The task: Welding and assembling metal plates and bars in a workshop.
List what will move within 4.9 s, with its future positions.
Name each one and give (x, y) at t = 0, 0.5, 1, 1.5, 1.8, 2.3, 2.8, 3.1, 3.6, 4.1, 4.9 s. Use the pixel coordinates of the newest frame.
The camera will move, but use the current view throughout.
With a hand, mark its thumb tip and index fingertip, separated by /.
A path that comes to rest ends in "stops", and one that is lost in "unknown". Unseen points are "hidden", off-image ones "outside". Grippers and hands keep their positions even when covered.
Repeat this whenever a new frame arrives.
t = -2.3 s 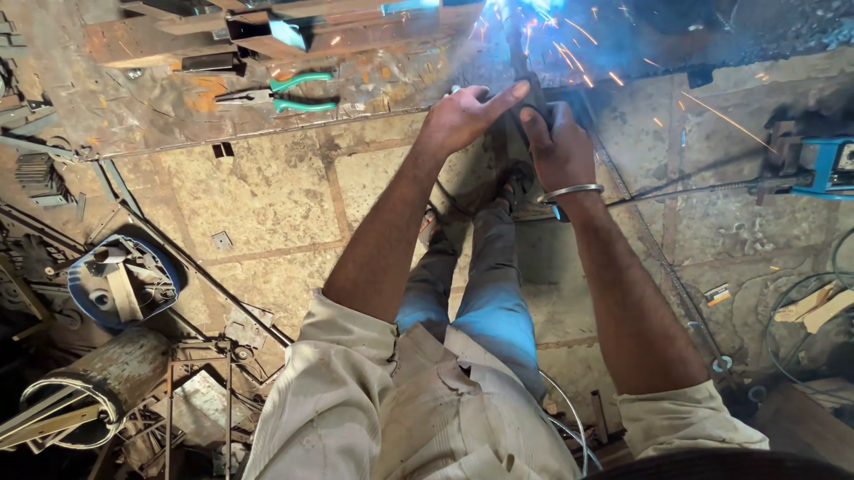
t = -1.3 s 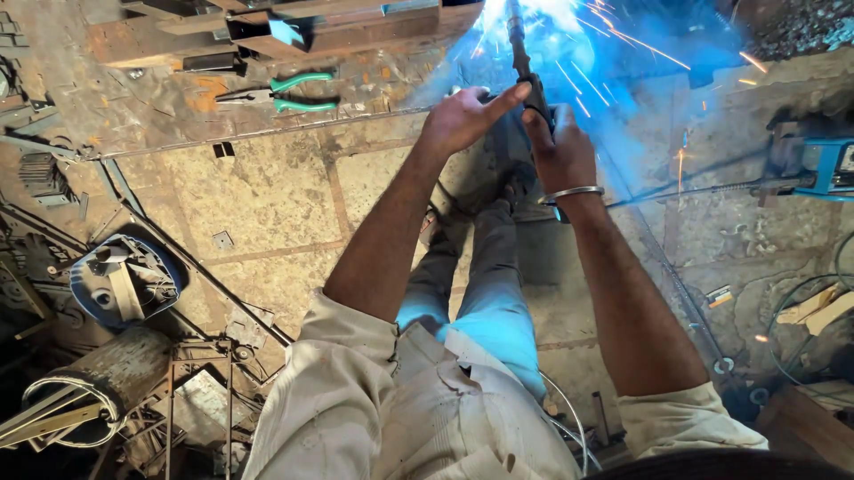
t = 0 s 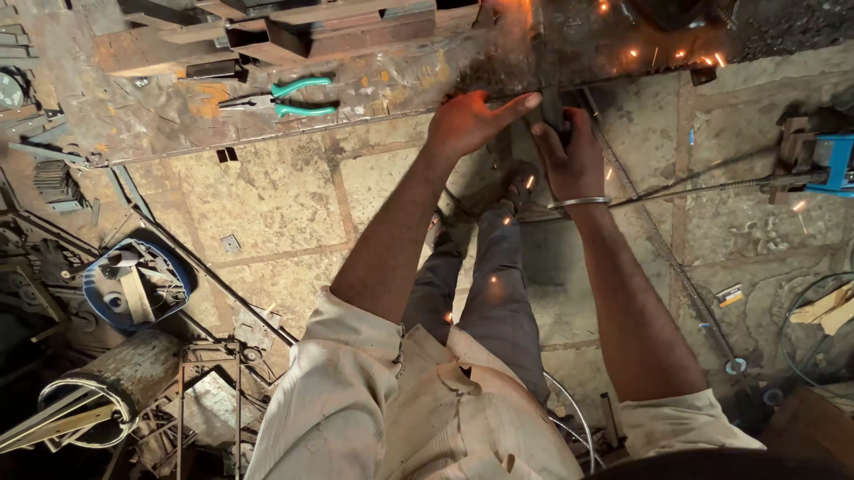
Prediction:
MIG welding torch: (546, 88) (557, 85) (554, 83) (555, 79) (601, 112) (718, 228) (727, 37) outside outside outside outside
left hand: (531, 107)/(482, 109) (537, 105)/(486, 133) (543, 97)/(502, 111) (542, 97)/(487, 116) (526, 109)/(480, 125) (452, 166)/(445, 141) (400, 115)/(390, 93) (358, 100)/(348, 63) outside outside/(3, 118) outside
right hand: (536, 124)/(560, 113) (558, 109)/(552, 131) (554, 103)/(548, 129) (556, 104)/(551, 129) (591, 142)/(580, 153) (701, 248)/(690, 228) (698, 80)/(663, 79) outside outside outside outside

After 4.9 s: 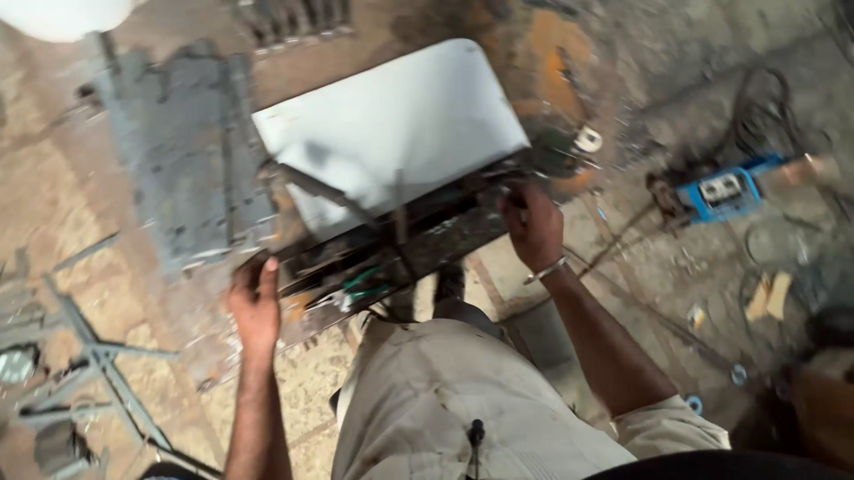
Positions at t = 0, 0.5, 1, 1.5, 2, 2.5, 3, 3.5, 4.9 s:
short pointed flat metal piece: (574, 88) (574, 88) (563, 80) (598, 107) (328, 265) (300, 346) (256, 241) (244, 241) (289, 265)
left hand: (272, 264)/(267, 257) (295, 264)/(262, 256) (288, 261)/(249, 258) (285, 240)/(273, 235) (314, 251)/(332, 225) (293, 316)/(300, 316) (267, 243)/(268, 233) (267, 243)/(274, 234) (314, 282)/(316, 257)
right hand: (502, 201)/(508, 185) (575, 119)/(586, 119) (564, 113)/(566, 113) (586, 130)/(580, 124) (361, 283)/(365, 261) (342, 360)/(348, 334) (407, 373)/(420, 360) (274, 408)/(297, 387) (286, 320)/(291, 305)

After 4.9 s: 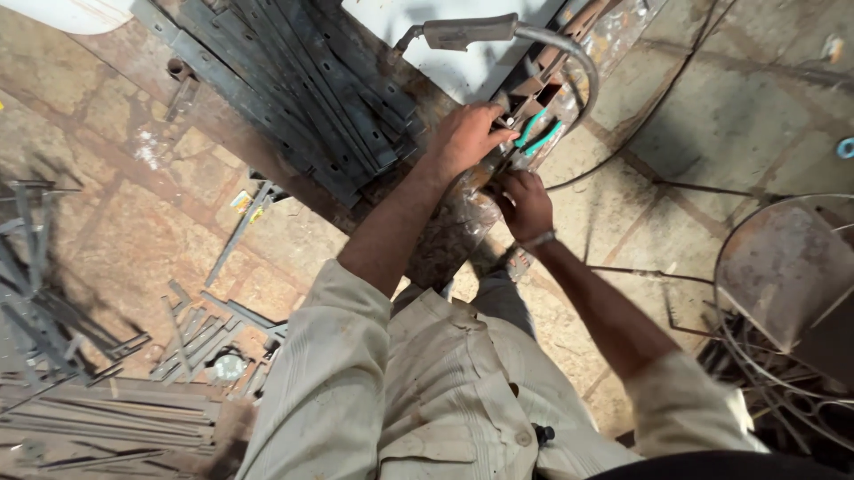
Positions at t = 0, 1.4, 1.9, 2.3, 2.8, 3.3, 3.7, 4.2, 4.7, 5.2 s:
MIG welding torch: (460, 32) (460, 32) (460, 32) (460, 32) (461, 24) (477, 5) (701, 121) (546, 254) (503, 238) (481, 208)
short pointed flat metal piece: (503, 120) (545, 106) (534, 103) (524, 101) (505, 116) (509, 116) (515, 109) (503, 99) (511, 91) hidden
left hand: (518, 136)/(500, 116) (512, 133)/(504, 111) (514, 141)/(498, 119) (513, 134)/(495, 94) (511, 133)/(497, 113) (514, 129)/(501, 114) (517, 129)/(504, 111) (503, 134)/(494, 102) (503, 121)/(508, 84) (504, 124)/(500, 106)
right hand: (494, 193)/(494, 177) (531, 116)/(554, 106) (510, 105)/(554, 101) (510, 112)/(536, 100) (503, 51)/(529, 10) (522, 35)/(529, 16) (645, 168)/(662, 150) (542, 272)/(534, 269) (494, 246)/(489, 249) (475, 213)/(463, 227)

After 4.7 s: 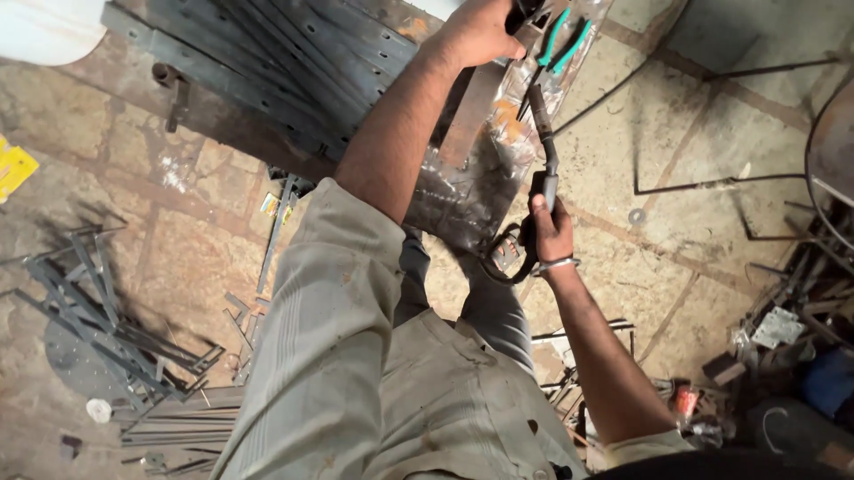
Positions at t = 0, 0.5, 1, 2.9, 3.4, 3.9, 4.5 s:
MIG welding torch: (546, 184) (514, 155) (508, 142) (494, 137) (494, 137) (533, 174) (622, 218)
left hand: (522, 52)/(521, 7) (525, 54)/(516, 35) (526, 50)/(512, 41) unknown
right hand: (540, 195)/(533, 199) (511, 164)/(500, 182) (505, 146)/(487, 167) (490, 142)/(476, 163) (490, 141)/(477, 163) (526, 175)/(512, 185) (622, 231)/(592, 216)

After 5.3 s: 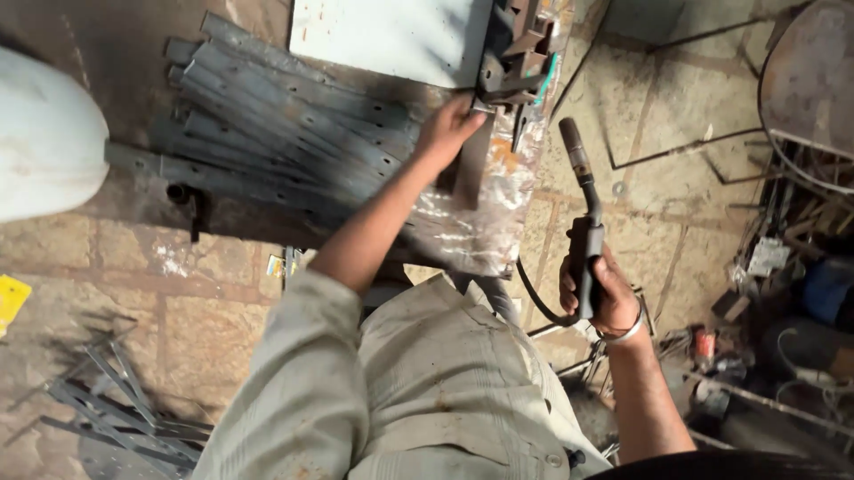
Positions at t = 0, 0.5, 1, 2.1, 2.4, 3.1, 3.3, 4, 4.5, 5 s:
MIG welding torch: (588, 233) (476, 185) (463, 167) (466, 156) (462, 154) (448, 156) (447, 153) (451, 152) stops
left hand: (488, 121)/(472, 103) (450, 145)/(465, 155) (450, 149)/(470, 161) (455, 145)/(465, 183) (447, 137)/(462, 169) (458, 160)/(451, 187) (452, 148)/(466, 165) (458, 144)/(473, 169) (458, 137)/(469, 160) (464, 142)/(469, 169)
right hand: (601, 263)/(570, 235) (475, 207)/(485, 202) (446, 181)/(472, 181) (444, 178)/(470, 179) (443, 177)/(470, 178) (433, 188)/(456, 177) (431, 187)/(457, 179) (435, 181)/(462, 178) stops

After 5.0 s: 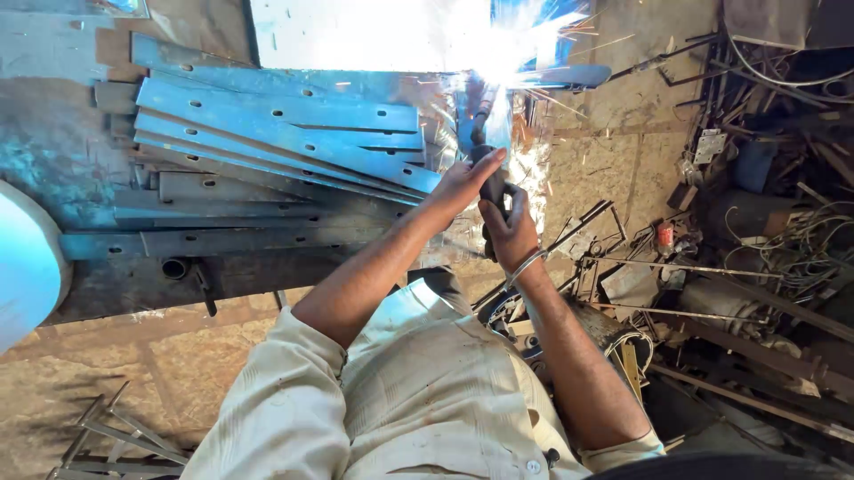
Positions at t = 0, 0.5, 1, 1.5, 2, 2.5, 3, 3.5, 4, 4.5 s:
MIG welding torch: (486, 163) (495, 165) (500, 166) (500, 168) (524, 214) (525, 186) (528, 178) stops
left hand: (500, 156)/(503, 177) (509, 158)/(511, 173) (514, 159)/(515, 181) (512, 159)/(512, 181) (539, 207)/(537, 215) (526, 182)/(506, 176) (527, 172)/(519, 168) (524, 171)/(522, 192) (528, 171)/(527, 178) (531, 170)/(526, 175)
right hand: (483, 203)/(499, 189) (497, 207)/(508, 190) (503, 208)/(512, 190) (503, 208)/(511, 192) (539, 248)/(544, 223) (535, 222)/(550, 194) (536, 211)/(550, 183) stops

